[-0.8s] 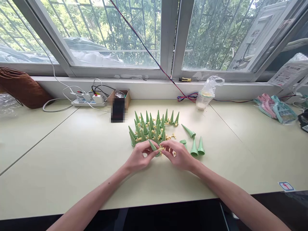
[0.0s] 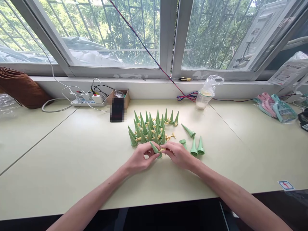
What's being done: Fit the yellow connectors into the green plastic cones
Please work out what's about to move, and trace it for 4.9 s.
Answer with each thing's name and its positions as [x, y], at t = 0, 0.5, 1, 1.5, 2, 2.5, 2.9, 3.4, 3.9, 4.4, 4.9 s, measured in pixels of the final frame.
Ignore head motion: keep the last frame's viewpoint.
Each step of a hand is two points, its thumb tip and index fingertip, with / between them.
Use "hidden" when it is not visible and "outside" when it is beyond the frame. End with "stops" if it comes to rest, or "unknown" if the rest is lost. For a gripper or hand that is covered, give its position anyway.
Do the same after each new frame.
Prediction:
left hand: [159, 154]/[161, 152] [159, 155]/[162, 154] [160, 155]/[163, 154] [159, 153]/[161, 152] [159, 152]/[160, 152] [160, 154]/[162, 156] [160, 154]/[162, 154] [160, 151]/[160, 151] [159, 152]/[160, 153] [158, 151]/[161, 151] [159, 148]/[160, 147]
right hand: [163, 151]/[160, 151] [163, 151]/[163, 155] [164, 150]/[168, 157] [163, 148]/[166, 155] [163, 149]/[163, 151] [165, 148]/[170, 156] [164, 147]/[170, 156] [162, 151]/[161, 151] [163, 152]/[166, 156] [163, 149]/[165, 155] [162, 152]/[160, 148]

